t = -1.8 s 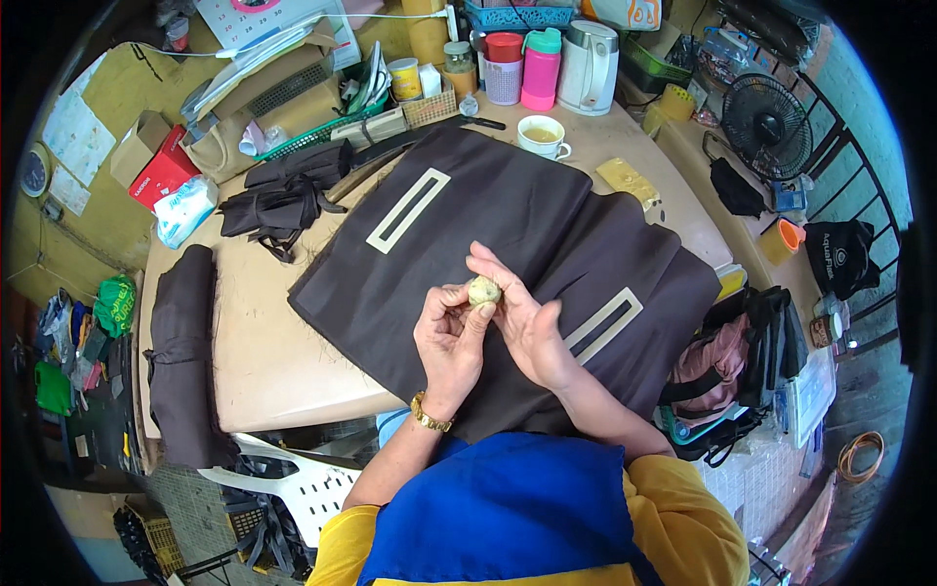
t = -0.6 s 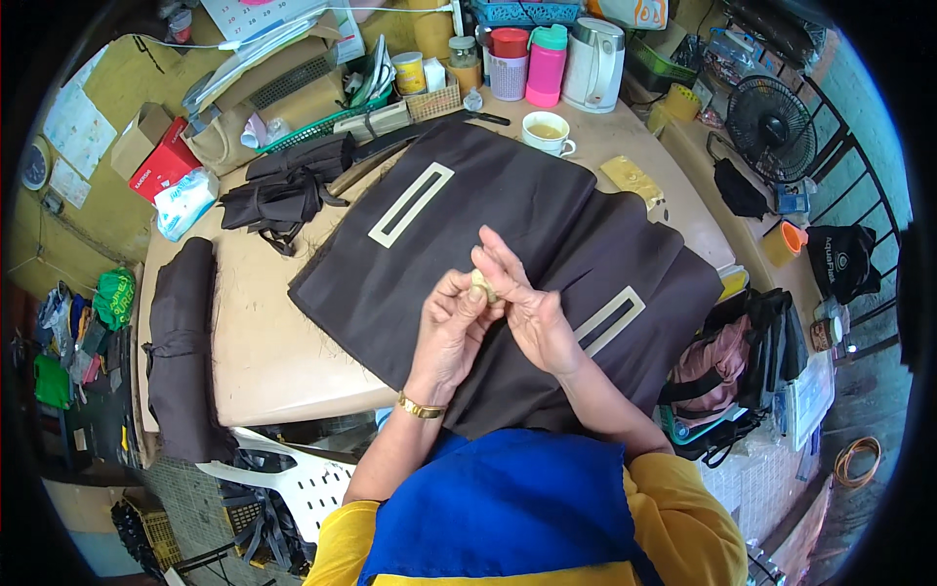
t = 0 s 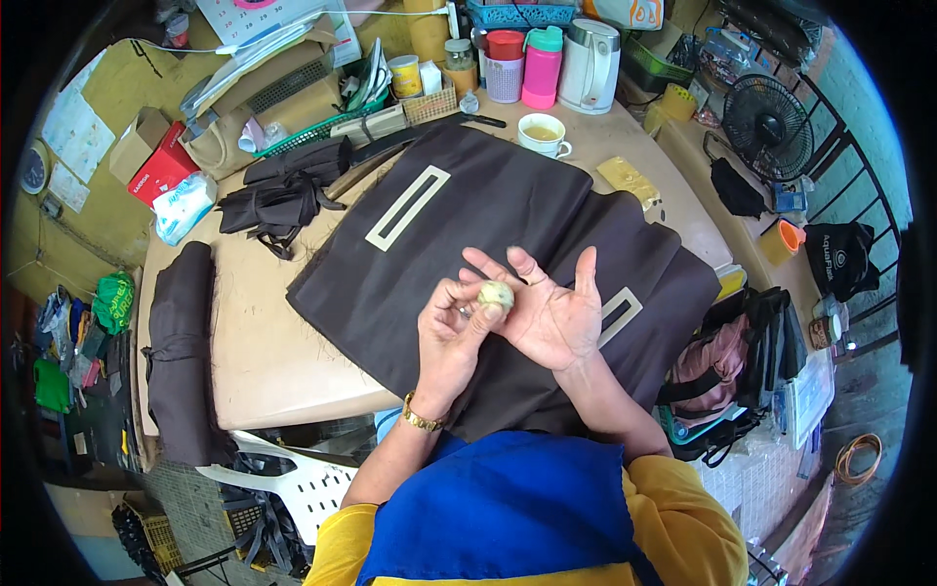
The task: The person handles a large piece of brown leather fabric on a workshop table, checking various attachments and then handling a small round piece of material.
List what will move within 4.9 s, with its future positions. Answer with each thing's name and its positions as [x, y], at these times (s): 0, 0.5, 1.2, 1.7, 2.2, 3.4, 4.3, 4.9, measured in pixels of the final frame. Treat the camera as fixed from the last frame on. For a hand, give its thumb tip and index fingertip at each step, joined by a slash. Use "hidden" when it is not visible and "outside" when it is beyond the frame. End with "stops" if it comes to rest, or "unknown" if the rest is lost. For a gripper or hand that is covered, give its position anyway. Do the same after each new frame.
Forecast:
small round yellowish lump: [496, 296] [502, 294] [498, 291] [491, 287] [455, 284] [473, 286] [481, 301] [473, 291]
left hand: [496, 306]/[486, 295] [508, 312]/[493, 287] [499, 299]/[488, 290] [489, 296]/[479, 284] [473, 291]/[464, 265] [493, 306]/[475, 264] [494, 315]/[477, 281] [485, 301]/[470, 273]
right hand: [597, 244]/[509, 249] [603, 243]/[561, 303] [591, 245]/[527, 287] [574, 269]/[502, 277] [468, 352]/[474, 277] [594, 248]/[524, 283] [563, 264]/[505, 280] [493, 347]/[492, 271]

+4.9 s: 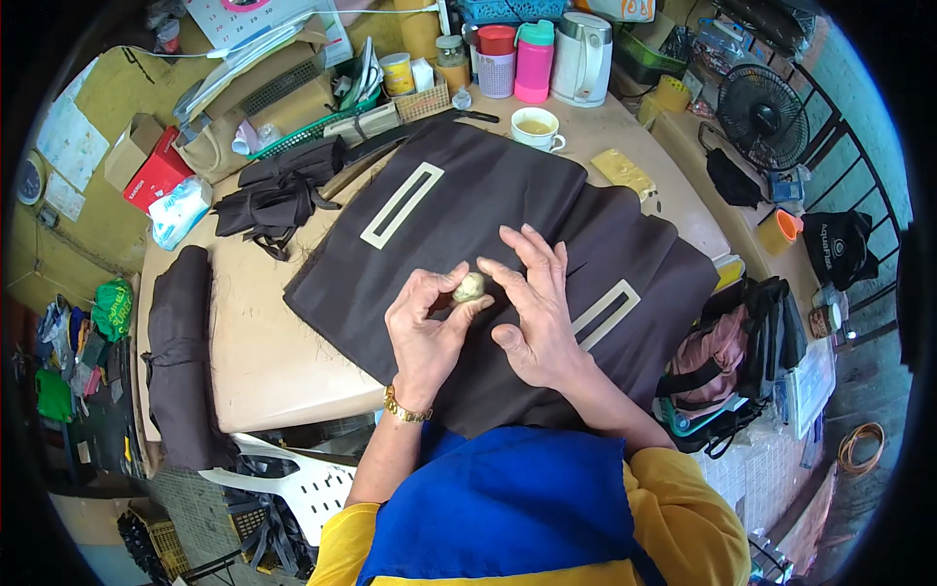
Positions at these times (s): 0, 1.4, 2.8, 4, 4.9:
small round yellowish lump: [470, 287] [518, 303] [497, 296] [484, 284] [486, 294]
left hand: [482, 297]/[466, 269] [517, 316]/[506, 307] [484, 301]/[491, 282] [472, 290]/[489, 279] [490, 304]/[473, 296]
right hand: [490, 342]/[489, 267] [602, 270]/[490, 245] [493, 318]/[489, 292] [590, 263]/[507, 300] [503, 292]/[483, 253]

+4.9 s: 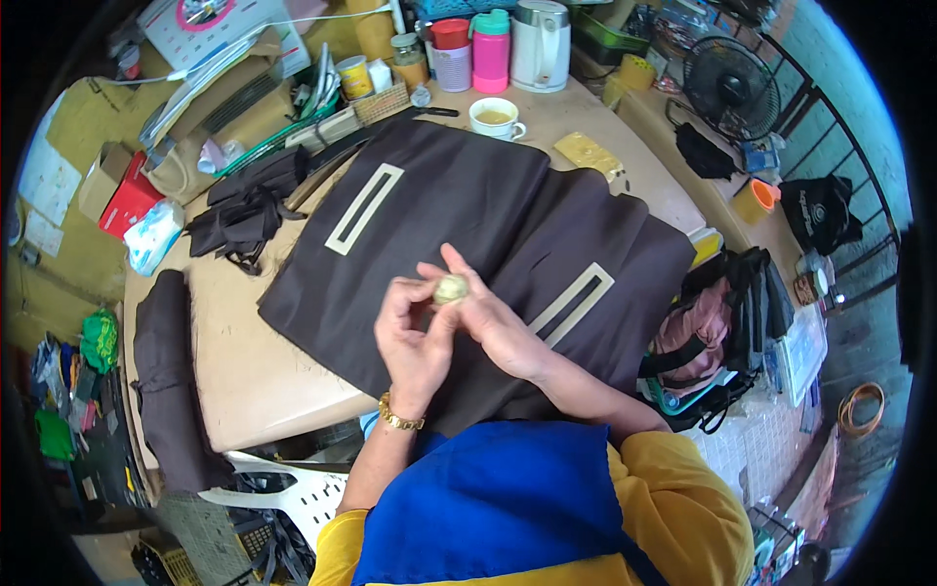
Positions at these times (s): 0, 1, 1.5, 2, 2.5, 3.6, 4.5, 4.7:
small round yellowish lump: [451, 289] [435, 285] [454, 292] [451, 297] [500, 279] [561, 115] hidden hidden
left hand: [457, 299]/[437, 292] [413, 290]/[440, 264] [441, 298]/[453, 269] [467, 309]/[460, 277] [452, 306]/[451, 291] [283, 353]/[313, 367] [280, 349]/[299, 355] [279, 350]/[298, 356]
right hand: [465, 285]/[446, 248] [488, 302]/[497, 333] [501, 273]/[497, 295] [466, 307]/[471, 300] [476, 292]/[491, 281] [552, 122]/[556, 108] [557, 147]/[556, 145] [555, 156]/[554, 149]

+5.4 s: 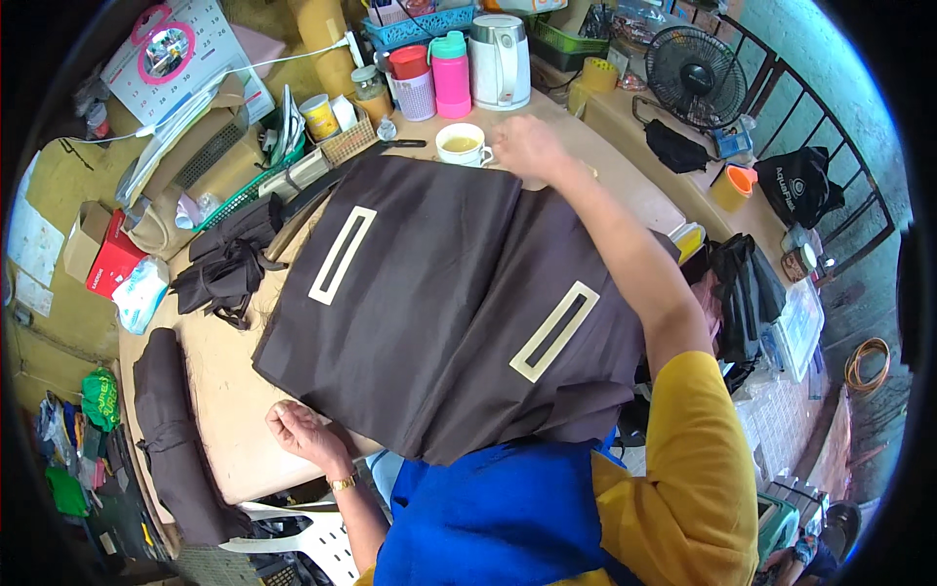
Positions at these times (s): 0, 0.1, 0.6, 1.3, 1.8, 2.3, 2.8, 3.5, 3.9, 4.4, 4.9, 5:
left hand: [276, 403]/[292, 410] [272, 403]/[297, 409] [284, 388]/[318, 303] [335, 413]/[343, 394] [368, 437]/[389, 419] [370, 440]/[394, 443] [284, 389]/[310, 370] [424, 414]/[403, 332] [352, 407]/[369, 330] [313, 362]/[311, 327] [304, 355]/[330, 364] [314, 357]/[341, 373]
right hand: [500, 142]/[503, 145] [455, 198]/[459, 195] [286, 485]/[222, 358] [363, 470]/[348, 407] [370, 470]/[366, 439] [410, 347]/[400, 448] [380, 422]/[319, 361] [383, 337]/[362, 259] [376, 389]/[355, 274] [348, 434]/[315, 343] [359, 440]/[322, 366] [359, 423]/[342, 372]

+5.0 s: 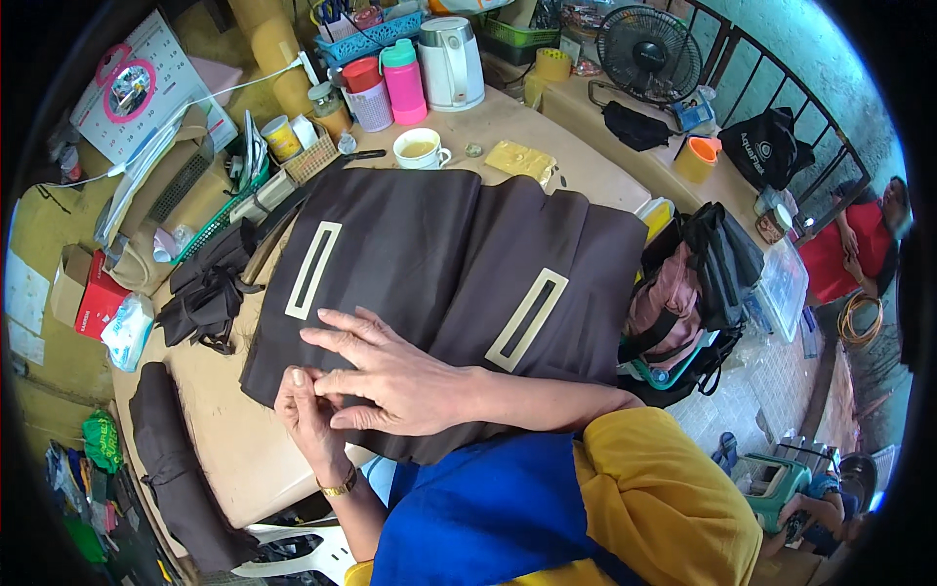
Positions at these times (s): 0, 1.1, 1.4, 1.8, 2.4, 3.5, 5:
left hand: [294, 370]/[321, 384] [324, 373]/[332, 360] [335, 400]/[348, 377] [370, 464]/[366, 447] [314, 382]/[323, 335] [296, 381]/[326, 391] [336, 377]/[327, 348]
right hand: [341, 429]/[320, 382] [348, 389]/[344, 367] [348, 393]/[348, 322] [361, 447]/[319, 332] [372, 445]/[308, 359] [392, 455]/[323, 395] [389, 426]/[330, 345]

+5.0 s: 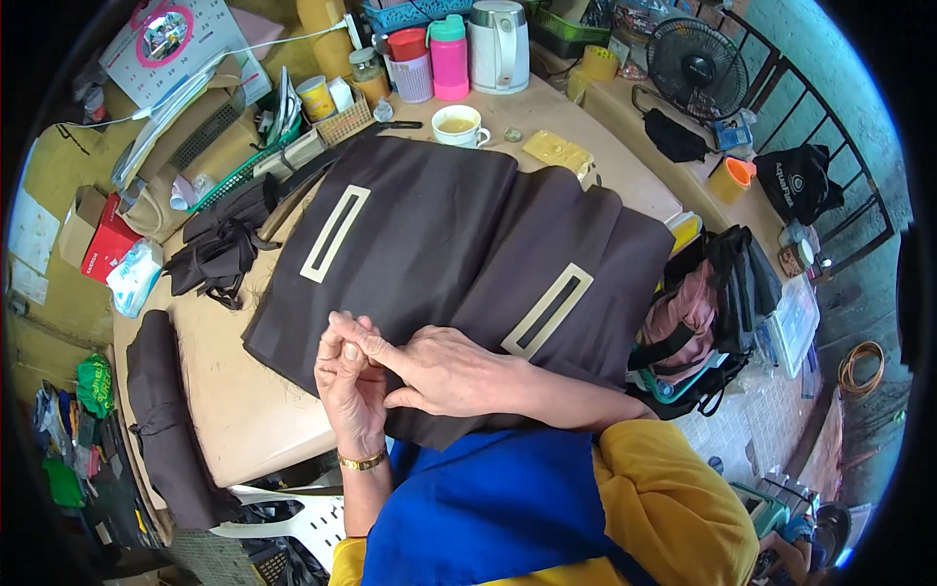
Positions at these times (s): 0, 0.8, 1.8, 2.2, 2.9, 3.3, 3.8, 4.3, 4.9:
brown fabric panel with cream rectangle: [550, 292] [546, 309] [563, 311] [566, 307] [566, 310] [536, 309] [509, 317] stops
left hand: [348, 345]/[342, 314] [490, 369]/[467, 329] [556, 393]/[549, 353] [590, 428]/[593, 379] [556, 424]/[548, 338] [417, 344]/[411, 322] [338, 303]/[294, 266] [362, 253]/[346, 205] [252, 411]/[228, 392]
right hand: [394, 402]/[347, 311] [616, 263]/[618, 242] [614, 357]/[605, 323] [603, 353]/[595, 337] [648, 342]/[652, 305] [604, 311]/[610, 272] [401, 168]/[393, 139] [394, 176]/[400, 147] [406, 154]/[412, 161]

